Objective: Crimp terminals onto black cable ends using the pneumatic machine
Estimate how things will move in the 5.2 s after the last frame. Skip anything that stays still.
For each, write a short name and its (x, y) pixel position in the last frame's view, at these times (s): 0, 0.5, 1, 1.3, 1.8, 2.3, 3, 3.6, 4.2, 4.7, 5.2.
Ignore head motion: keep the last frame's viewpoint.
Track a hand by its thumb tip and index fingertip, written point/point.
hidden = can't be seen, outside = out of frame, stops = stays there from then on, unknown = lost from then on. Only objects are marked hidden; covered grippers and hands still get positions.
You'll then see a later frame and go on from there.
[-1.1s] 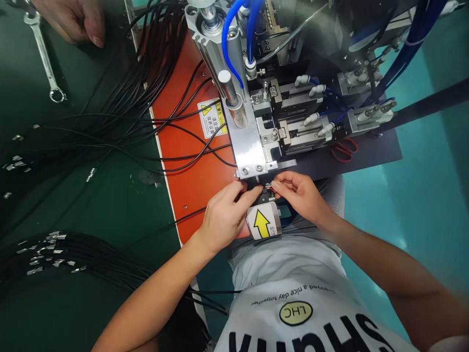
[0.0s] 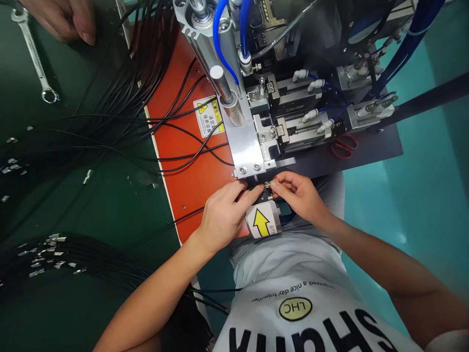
right hand: (271, 185)/(271, 187) (270, 184)/(272, 187) (270, 184)/(272, 185) (271, 185)/(273, 186) (270, 184)/(273, 186) (271, 186)/(273, 187) (270, 186)/(272, 186) (270, 186)/(272, 187) (274, 187)/(274, 182) (271, 182)/(274, 185) (278, 180)/(276, 179)

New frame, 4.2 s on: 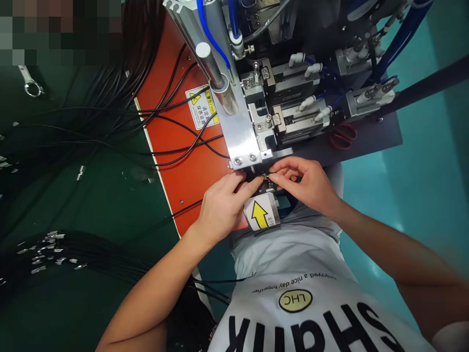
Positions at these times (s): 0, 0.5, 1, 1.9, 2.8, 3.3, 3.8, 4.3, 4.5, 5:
left hand: (249, 192)/(260, 179) (247, 190)/(259, 178) (248, 193)/(259, 179) (249, 195)/(258, 179) (246, 195)/(258, 180) (247, 194)/(258, 181) (245, 192)/(256, 181) (243, 194)/(254, 179) (243, 195)/(255, 180) (234, 203)/(243, 183)
right hand: (271, 178)/(271, 174) (268, 174)/(271, 177) (275, 171)/(273, 171) (270, 176)/(268, 178) (272, 182)/(271, 183) (282, 188)/(269, 175) (266, 175)/(269, 175) (270, 174)/(271, 176) (274, 168)/(273, 176) (266, 172)/(271, 179)

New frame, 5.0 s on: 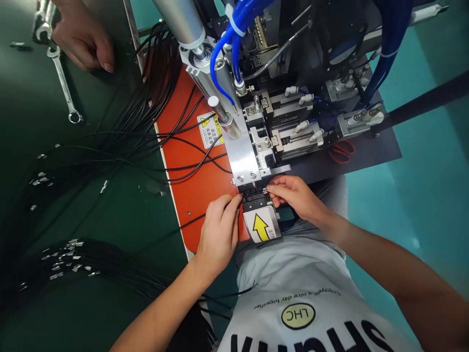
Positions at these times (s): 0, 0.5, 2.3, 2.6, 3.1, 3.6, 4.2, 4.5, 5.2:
black cable: hidden hidden (119, 255) (121, 313) (121, 292) (142, 290) (163, 281) (163, 284) (158, 288)
left hand: (237, 216)/(245, 197) (231, 223)/(236, 201) (117, 253)/(117, 245) (102, 323)/(111, 321) (213, 246)/(215, 243) (254, 244)/(259, 238) (265, 230)/(269, 221) (264, 227)/(264, 221) (262, 234)/(259, 229)
right hand: (266, 186)/(271, 193) (272, 186)/(272, 193) (266, 337)/(253, 318) outside/(191, 316) (262, 274)/(249, 252) (269, 229)/(264, 222) (268, 225)/(270, 222) (265, 225)/(268, 225) (274, 216)/(270, 213)

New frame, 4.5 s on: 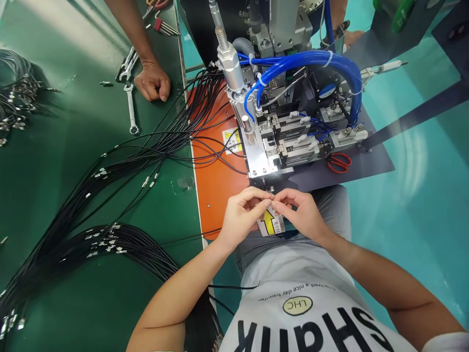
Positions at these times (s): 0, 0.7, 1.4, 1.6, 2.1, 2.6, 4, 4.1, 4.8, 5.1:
black cable: (199, 235) (197, 234) (198, 236) (198, 237) (195, 239) (195, 238) (199, 239) (199, 239) (203, 225) (203, 210)
left hand: (272, 202)/(271, 200) (270, 204)/(267, 205) (269, 204)/(264, 203) (269, 205)/(264, 205) (267, 205)/(267, 204) (265, 204)/(268, 203) (268, 204)/(266, 208) (268, 204)/(267, 208) (265, 208)/(270, 202) (253, 197)/(264, 189)
right hand: (272, 204)/(274, 207) (279, 196)/(276, 195) (272, 207)/(272, 202) (273, 205)/(273, 206) (272, 205)/(272, 209) (272, 206)/(272, 210) (275, 203)/(269, 203) (273, 205)/(269, 204) (280, 197)/(280, 201) (273, 185)/(274, 188)

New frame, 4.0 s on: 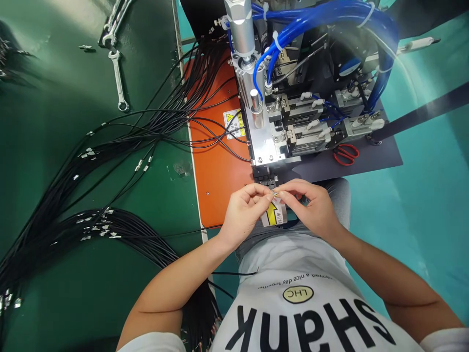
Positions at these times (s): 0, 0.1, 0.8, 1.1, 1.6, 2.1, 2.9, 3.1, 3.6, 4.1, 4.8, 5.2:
black cable: (198, 230) (198, 230) (202, 216) (201, 201) stops
left hand: (275, 195)/(272, 199) (275, 195)/(272, 199) (270, 199)/(275, 193) (256, 187)/(269, 178) (257, 186)/(270, 178) (260, 184)/(271, 177) stops
right hand: (282, 194)/(275, 194) (280, 196)/(275, 195) (286, 188)/(286, 192) (279, 174)/(280, 178) (279, 174)/(280, 178) (278, 174)/(280, 178) (282, 182)/(280, 183) (285, 178)/(282, 181) (279, 174)/(278, 175) (282, 175)/(280, 176) (277, 173)/(280, 179) (280, 176)/(281, 181)

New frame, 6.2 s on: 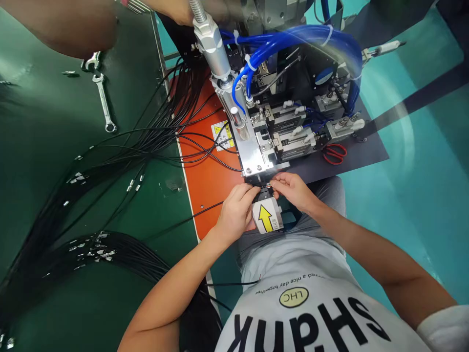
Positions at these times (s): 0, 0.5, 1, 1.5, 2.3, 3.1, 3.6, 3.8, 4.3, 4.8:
black cable: (198, 214) (197, 214) (199, 205) (158, 164) stops
black cable: hidden hidden hidden hidden hidden hidden hidden hidden (169, 285) (187, 243)
left hand: (251, 199)/(263, 190) (249, 202)/(260, 193) (147, 239)/(156, 230) (154, 275)/(162, 274) (103, 224)/(98, 214) (19, 234)/(6, 229) unknown
right hand: (269, 182)/(272, 188) (275, 185)/(272, 188) (304, 194)/(300, 191) (279, 301)/(270, 290) (211, 350)/(213, 329) unknown

